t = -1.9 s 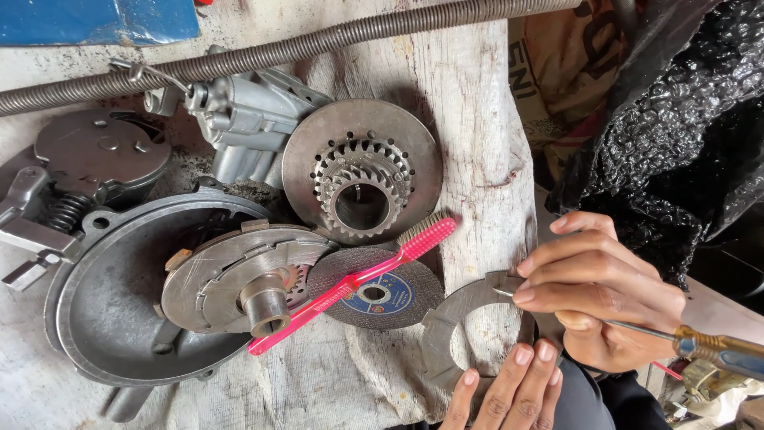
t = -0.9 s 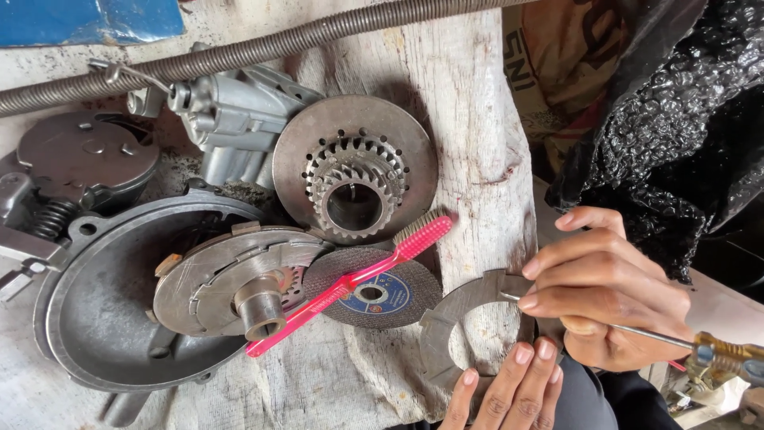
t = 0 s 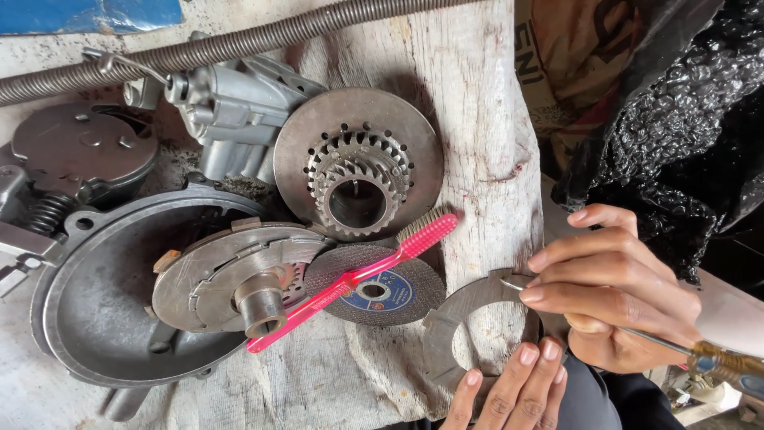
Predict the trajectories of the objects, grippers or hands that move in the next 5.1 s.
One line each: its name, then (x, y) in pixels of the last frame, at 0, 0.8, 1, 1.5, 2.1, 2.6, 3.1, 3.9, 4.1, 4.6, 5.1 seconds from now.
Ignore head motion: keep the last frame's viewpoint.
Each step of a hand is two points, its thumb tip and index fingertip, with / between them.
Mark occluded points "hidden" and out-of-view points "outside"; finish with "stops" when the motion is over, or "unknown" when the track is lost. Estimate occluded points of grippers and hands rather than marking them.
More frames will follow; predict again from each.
gray ring-shaped clutch plate: (482, 333) (494, 321) (506, 320) outside outside outside outside outside outside outside outside
screwdriver with blue and amber handle: (680, 349) (696, 340) (719, 348) outside outside outside outside outside outside outside outside
left hand: (562, 382)/(559, 350) outside/(560, 355) outside/(577, 363) outside outside outside outside outside outside outside outside
right hand: (578, 306)/(533, 301) (575, 298)/(519, 285) (610, 319)/(548, 288) outside/(695, 393) outside outside outside outside outside outside outside

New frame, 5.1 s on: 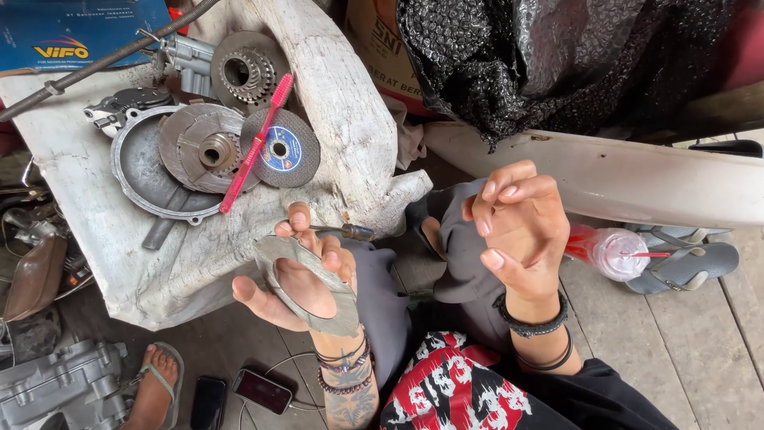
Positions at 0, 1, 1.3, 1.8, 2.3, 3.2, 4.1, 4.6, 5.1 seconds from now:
gray ring-shaped clutch plate: (307, 285) (313, 288) (312, 288) (312, 289) (313, 291) (354, 290) (298, 208) (319, 142) (306, 146)
screwdriver with blue and amber handle: (339, 231) (342, 228) (342, 228) (341, 229) (341, 230) (383, 236) (520, 91) (467, 93) (427, 100)
left hand: (237, 286)/(281, 235) (239, 286)/(292, 239) (239, 286)/(293, 239) (239, 289)/(291, 243) (239, 289)/(293, 244) (269, 276)/(357, 231) (195, 215)/(321, 92) (235, 157)/(307, 67) (235, 153)/(289, 72)
right hand: (488, 253)/(509, 200) (495, 247)/(515, 208) (495, 251)/(519, 214) (498, 251)/(525, 214) (497, 253)/(525, 216) (422, 253)/(410, 202) (520, 86)/(474, 77) (459, 84)/(419, 82) (391, 94)/(376, 96)

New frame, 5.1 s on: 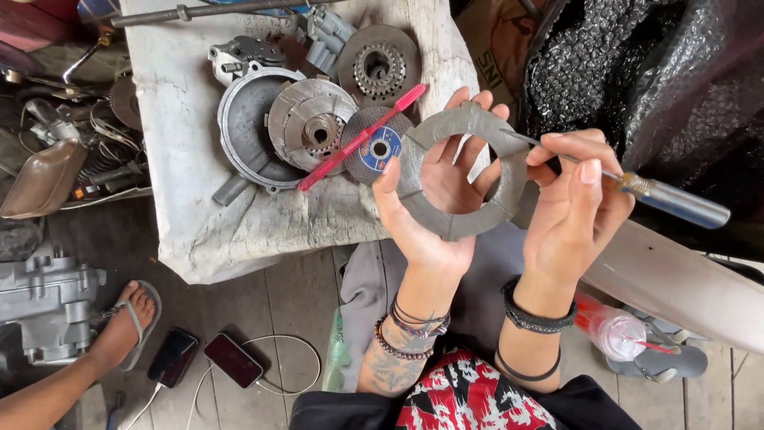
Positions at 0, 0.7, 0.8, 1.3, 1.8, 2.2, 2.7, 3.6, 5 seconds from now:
gray ring-shaped clutch plate: (462, 172) (534, 188) (534, 188) (519, 196) (516, 192) (500, 185) (492, 190) (518, 203) (520, 208)
screwdriver with blue and amber handle: (621, 179) (683, 231) (682, 234) (667, 218) (633, 257) (608, 236) (611, 241) (655, 257) (630, 273)
left hand: (399, 158)/(465, 94) (468, 195)/(555, 148) (472, 193)/(551, 147) (456, 202)/(529, 152) (457, 197)/(531, 154) (443, 190)/(510, 142) (431, 195)/(506, 145) (461, 215)/(535, 169) (448, 218)/(541, 179)
right hand: (592, 162)/(552, 150) (623, 208)/(592, 210) (615, 211)/(585, 208) (594, 194)/(576, 184) (590, 214)/(560, 225) (576, 198)/(549, 185) (551, 199)/(544, 190) (609, 232)/(568, 218) (564, 233)/(588, 245)

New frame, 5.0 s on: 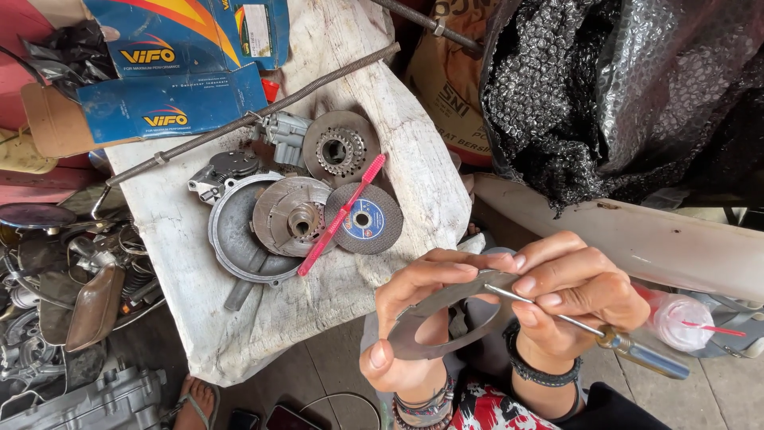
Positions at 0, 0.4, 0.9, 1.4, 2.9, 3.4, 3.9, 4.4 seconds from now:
screwdriver with blue and amber handle: (598, 333) (591, 326) (594, 321) (599, 323) (597, 324) (603, 317) stops
left hand: (386, 345)/(470, 275) (390, 347)/(466, 263) (393, 343)/(468, 260) (392, 343)/(470, 264) (403, 358)/(470, 277) (401, 354)/(473, 273) (401, 348)/(472, 270) (410, 351)/(477, 265)
right hand: (525, 301)/(553, 306) (512, 290)/(545, 301) (514, 285)/(545, 293) (516, 285)/(546, 298) (502, 293)/(533, 302) (525, 282)/(551, 290) (520, 284)/(551, 294) (524, 270)/(549, 285)

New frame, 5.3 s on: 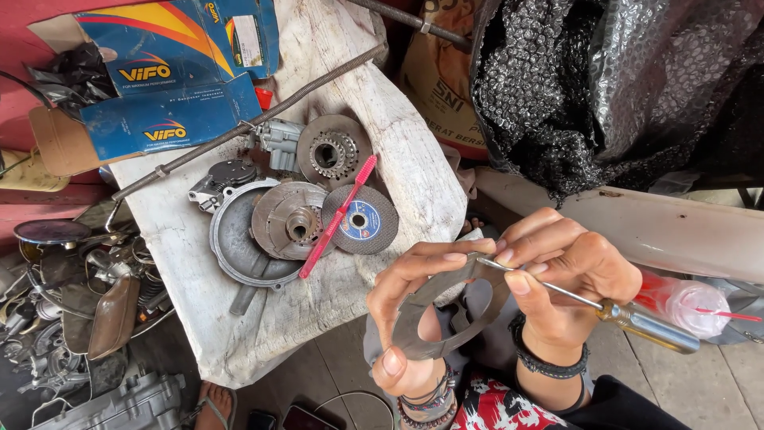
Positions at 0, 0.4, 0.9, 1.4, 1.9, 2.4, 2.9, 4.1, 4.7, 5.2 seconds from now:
screwdriver with blue and amber handle: (598, 307) (597, 308) (595, 306) (597, 305) (595, 307) (594, 322) (584, 317) (579, 316) (581, 318) (586, 315)
left hand: (402, 349)/(463, 264) (400, 350)/(462, 264) (395, 347)/(458, 262) (399, 348)/(461, 261) (402, 350)/(462, 262) (391, 359)/(462, 278) (395, 353)/(454, 267) (393, 349)/(447, 261) (388, 350)/(446, 263) (399, 343)/(452, 263)
right hand: (513, 269)/(542, 279) (513, 267)/(540, 281) (509, 264)/(537, 276) (511, 264)/(535, 276) (513, 264)/(539, 275) (523, 291)/(553, 292) (504, 284)/(537, 293) (491, 275)/(525, 291) (489, 286)/(524, 297) (497, 276)/(527, 289)

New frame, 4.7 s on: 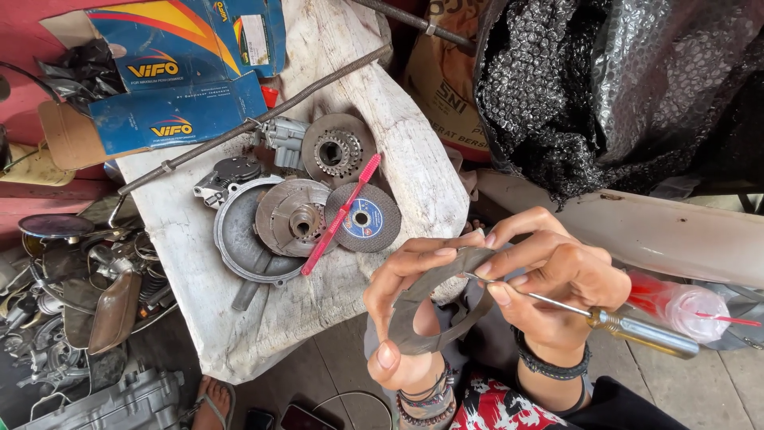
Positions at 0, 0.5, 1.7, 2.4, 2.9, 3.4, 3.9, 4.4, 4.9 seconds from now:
gray ring-shaped clutch plate: (443, 300) (447, 299) (453, 301) (452, 298) (453, 304) (435, 297) (461, 293) (517, 412) (486, 409)
screwdriver with blue and amber handle: (587, 314) (593, 312) (600, 309) (593, 312) (618, 306) (616, 280) (641, 290) (719, 354) (669, 336)
left hand: (397, 342)/(454, 258) (408, 335)/(460, 259) (417, 345)/(468, 258) (413, 338)/(458, 254) (380, 334)/(440, 258) (374, 341)/(406, 249) (381, 320)/(426, 237) outside/(504, 287) outside/(409, 304)
right hand: (496, 282)/(531, 294) (504, 273)/(533, 286) (514, 264)/(545, 279) (502, 271)/(533, 285) (542, 286)/(564, 287) (548, 248)/(563, 252) (547, 265)/(572, 267) (586, 321)/(612, 315) (556, 298)/(573, 296)

